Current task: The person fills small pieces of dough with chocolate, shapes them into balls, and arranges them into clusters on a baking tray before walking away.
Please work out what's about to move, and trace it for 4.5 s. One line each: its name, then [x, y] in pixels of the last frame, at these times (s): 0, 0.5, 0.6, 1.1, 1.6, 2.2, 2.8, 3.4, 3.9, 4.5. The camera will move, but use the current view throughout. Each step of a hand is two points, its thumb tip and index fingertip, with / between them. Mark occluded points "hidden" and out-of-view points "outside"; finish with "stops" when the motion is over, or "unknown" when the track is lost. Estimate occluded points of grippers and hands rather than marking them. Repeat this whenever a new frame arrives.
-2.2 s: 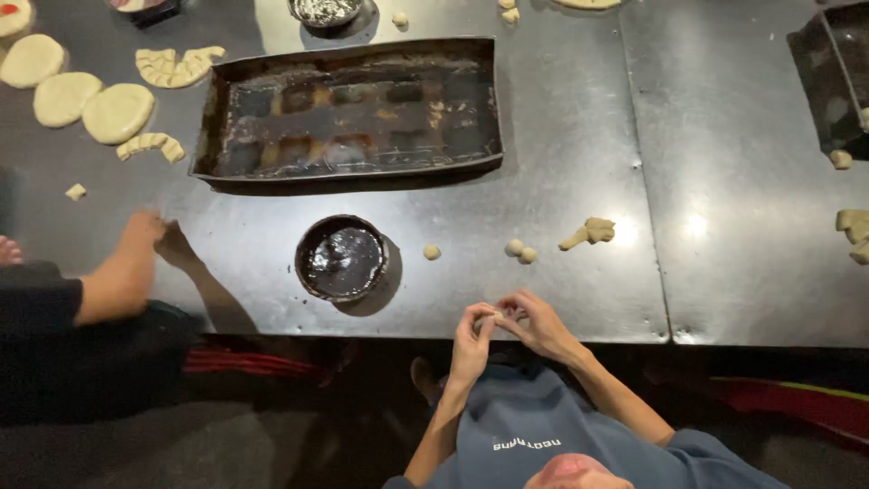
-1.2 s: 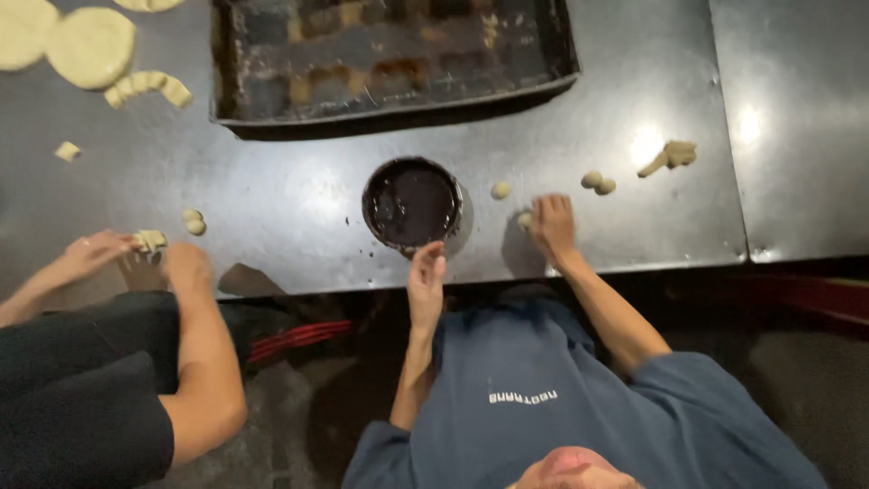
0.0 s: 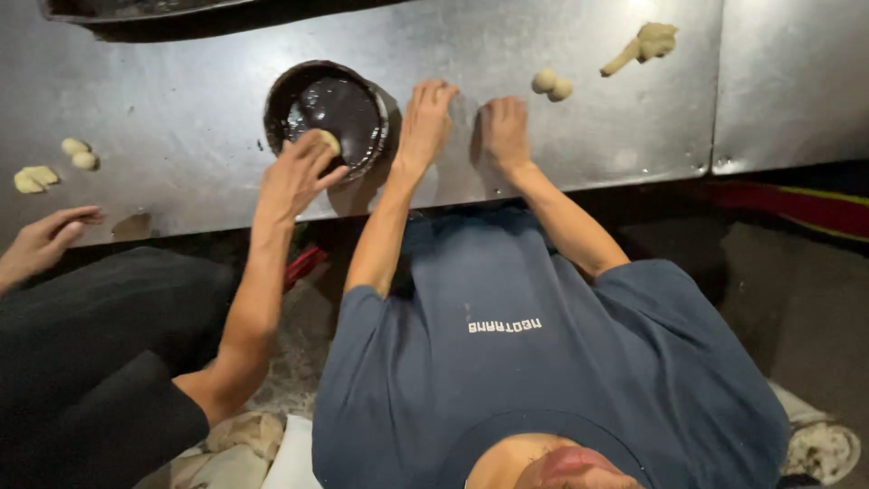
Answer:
small dough ball: hidden [561, 107] [558, 103] [541, 83] stops
small dough ball: [339, 131] [477, 93] [471, 103] [283, 200] [156, 216] [205, 215] [360, 177] [404, 183] [446, 109] hidden
left hand: [445, 109]/[452, 83] [452, 101]/[438, 88] [455, 113]/[452, 98] [372, 148]/[364, 144] [284, 213]/[271, 201] [277, 188]/[266, 166] [378, 174]/[378, 140] [428, 187]/[424, 172] [432, 151]/[415, 126] [427, 160]/[415, 138]
right hand: [485, 117]/[489, 111] [548, 101]/[578, 84] [516, 104]/[534, 83] [386, 127]/[373, 122] [263, 149]/[259, 141] [285, 164]/[286, 162] [408, 175]/[390, 165] [426, 186]/[429, 170] [481, 142]/[463, 124] [457, 101]/[449, 84]

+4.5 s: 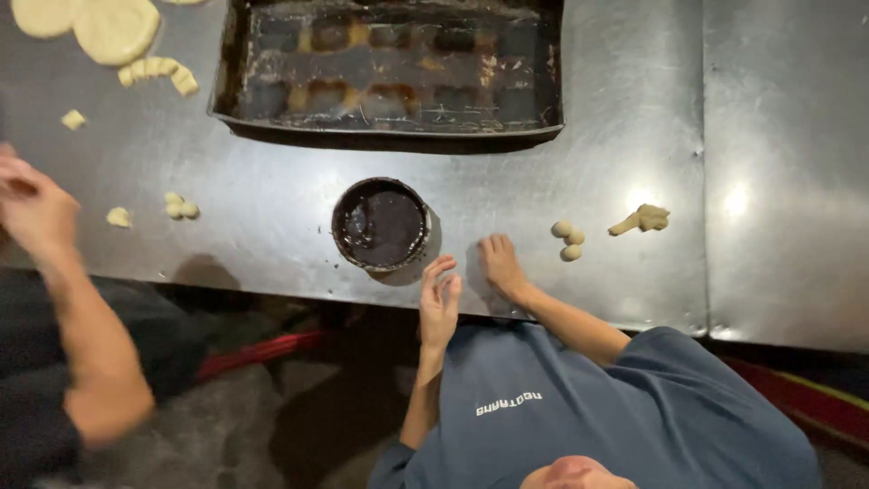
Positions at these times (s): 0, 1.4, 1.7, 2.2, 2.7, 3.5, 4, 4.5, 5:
small dough ball: [572, 253] [598, 273] [595, 269] [583, 271] [572, 269] hidden hidden [603, 124] [603, 124]
small dough ball: hidden [565, 261] [573, 263] [555, 269] [541, 264] hidden hidden [550, 122] [550, 122]
small dough ball: [561, 230] [561, 230] [577, 256] [563, 261] [557, 258] hidden hidden [581, 117] [581, 117]
small dough ball: [574, 238] [574, 238] [590, 262] [578, 265] [571, 264] hidden hidden [610, 123] [610, 123]
strip of cut dough: [644, 219] [644, 219] [644, 219] [644, 219] [644, 219] [644, 219] [644, 219] [715, 264] [623, 226]
left hand: [459, 279]/[454, 263] [575, 267]/[584, 234] [586, 268]/[609, 245] [572, 275]/[584, 248] [568, 273]/[585, 253] [622, 249]/[625, 244] [598, 130]/[589, 103] [711, 278]/[714, 259] [605, 256]/[607, 227]
right hand: [489, 253]/[485, 241] [602, 282]/[621, 266] [593, 271]/[610, 249] [583, 273]/[594, 255] [575, 274]/[586, 257] [667, 281]/[672, 263] [682, 263]/[684, 250] [729, 270]/[762, 263] [716, 255]/[730, 243]

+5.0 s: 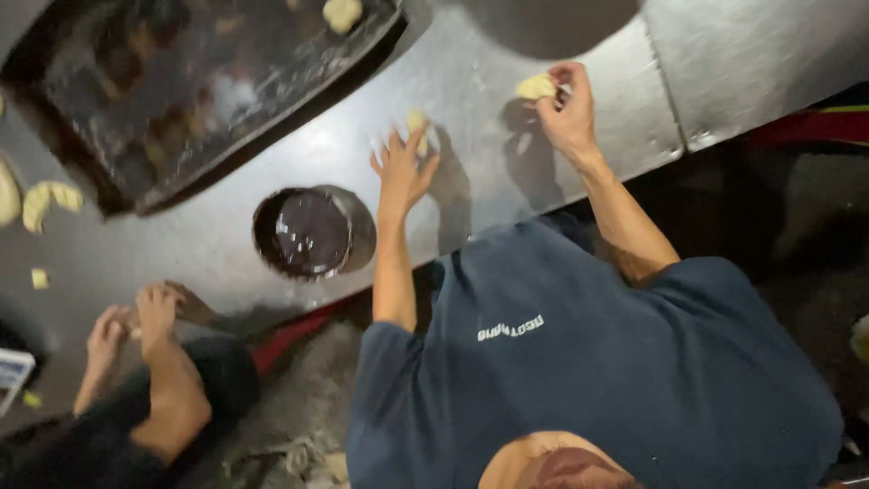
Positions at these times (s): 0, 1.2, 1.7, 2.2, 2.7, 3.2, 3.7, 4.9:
strip of cut dough: [418, 132] [291, 148] [291, 148] [291, 148] hidden hidden hidden hidden
small dough piece: [536, 88] hidden hidden hidden [428, 52] stops
left hand: [436, 162]/[419, 129] [411, 181]/[399, 182] [373, 171]/[364, 170] [343, 132]/[319, 115] [371, 91]/[364, 71] [376, 55]/[360, 30] [379, 51]/[365, 25] [387, 57]/[378, 55]
right hand: [546, 94]/[555, 70] [474, 135]/[481, 131] [444, 127]/[445, 120] [421, 117]/[427, 101] outside unknown

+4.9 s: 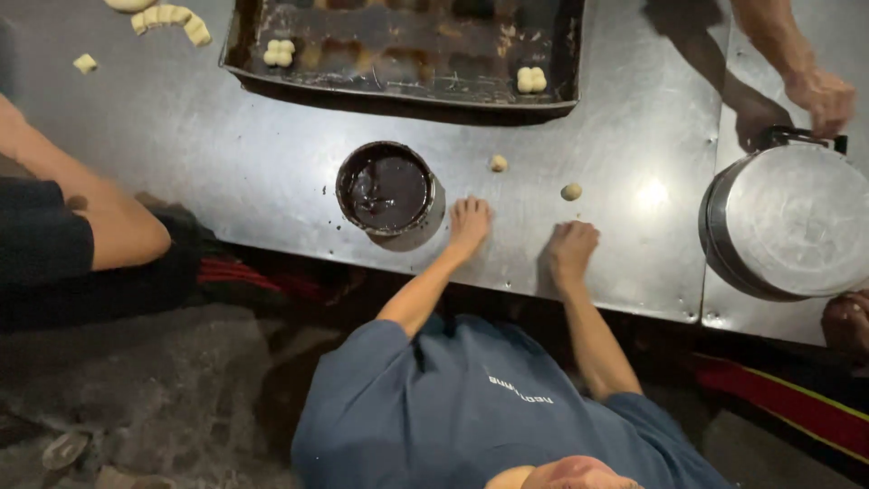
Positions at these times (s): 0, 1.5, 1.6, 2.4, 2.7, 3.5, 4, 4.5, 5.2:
small dough piece: [572, 192] [513, 202] [503, 204] [366, 246] [332, 225] [399, 247] [470, 244] [442, 255] [438, 249]
left hand: [491, 216]/[485, 210] [514, 211]/[519, 197] [499, 207]/[502, 198] [364, 256]/[368, 251] [347, 256]/[342, 246] [386, 235]/[397, 220] [463, 261]/[466, 232] [437, 257]/[447, 251] [442, 263]/[441, 248]
right hand: [560, 228]/[565, 230] [527, 247]/[524, 242] [518, 229]/[515, 219] [382, 239]/[373, 235] [354, 228]/[342, 226] [421, 247]/[418, 237] [470, 254]/[471, 238] [448, 262]/[445, 254] [455, 253]/[454, 247]

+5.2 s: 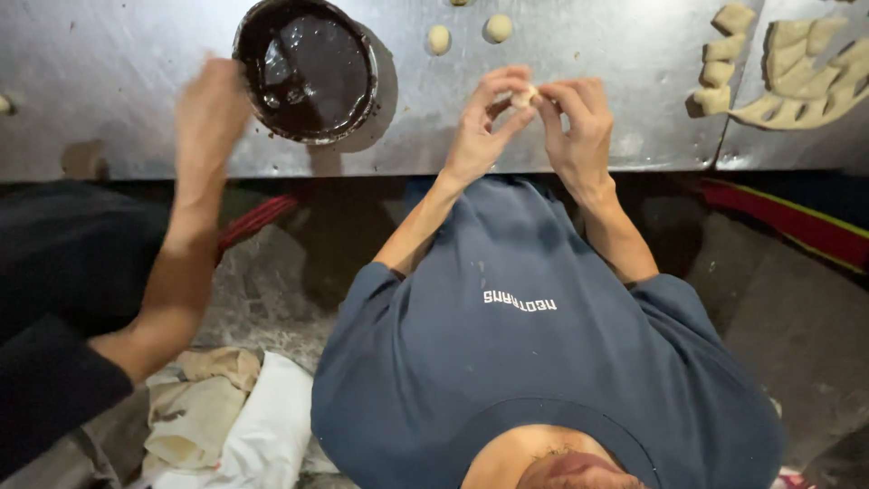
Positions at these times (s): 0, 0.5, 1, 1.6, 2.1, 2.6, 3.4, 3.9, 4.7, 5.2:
small dough piece: [525, 96] [575, 78] hidden hidden outside [603, 7] stops
small dough piece: [498, 27] [498, 27] [498, 27] outside [446, 67] [407, 88] [359, 101] [411, 120] [484, 98] [497, 71]
left hand: [528, 114]/[522, 91] [509, 84]/[499, 52] [518, 58]/[508, 28] outside [434, 87]/[428, 70] [392, 107]/[383, 99] [330, 141]/[330, 126] [368, 117]/[373, 88] [466, 119]/[460, 81] [502, 114]/[474, 74]
right hand: [543, 94]/[545, 85] [594, 69]/[594, 64] [595, 61]/[601, 54] [655, 23]/[663, 15] [591, 18]/outside [416, 95]/[399, 82] [353, 107]/[345, 103] [417, 117]/[403, 112] [487, 102]/[490, 92] [509, 83]/[506, 73]

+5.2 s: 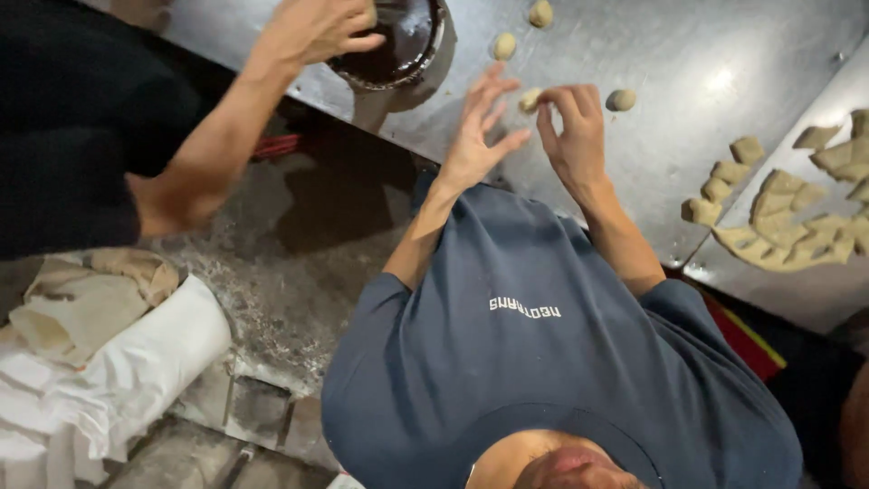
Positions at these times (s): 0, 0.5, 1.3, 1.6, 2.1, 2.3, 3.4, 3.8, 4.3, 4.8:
small dough piece: [531, 101] hidden hidden hidden [640, 132] [613, 133] stops
small dough piece: [504, 46] [504, 46] [524, 68] [521, 86] [517, 112] [523, 112] [427, 71] [457, 126] [508, 131] [509, 145]
left hand: [525, 133]/[517, 88] [499, 98]/[494, 65] [546, 87]/[539, 44] [537, 96]/[538, 77] [515, 117]/[520, 104] [512, 122]/[516, 109] [362, 103]/[351, 87] [418, 114]/[412, 88] [478, 144]/[484, 91] [511, 153]/[522, 135]
right hand: [538, 113]/[540, 103] [538, 123]/[542, 103] [573, 152]/[581, 144] [588, 169]/[600, 165] [615, 137]/[640, 115] [535, 138]/[545, 103] [415, 71]/[404, 68] [454, 114]/[445, 109] [509, 150]/[509, 133] [530, 159]/[534, 147]

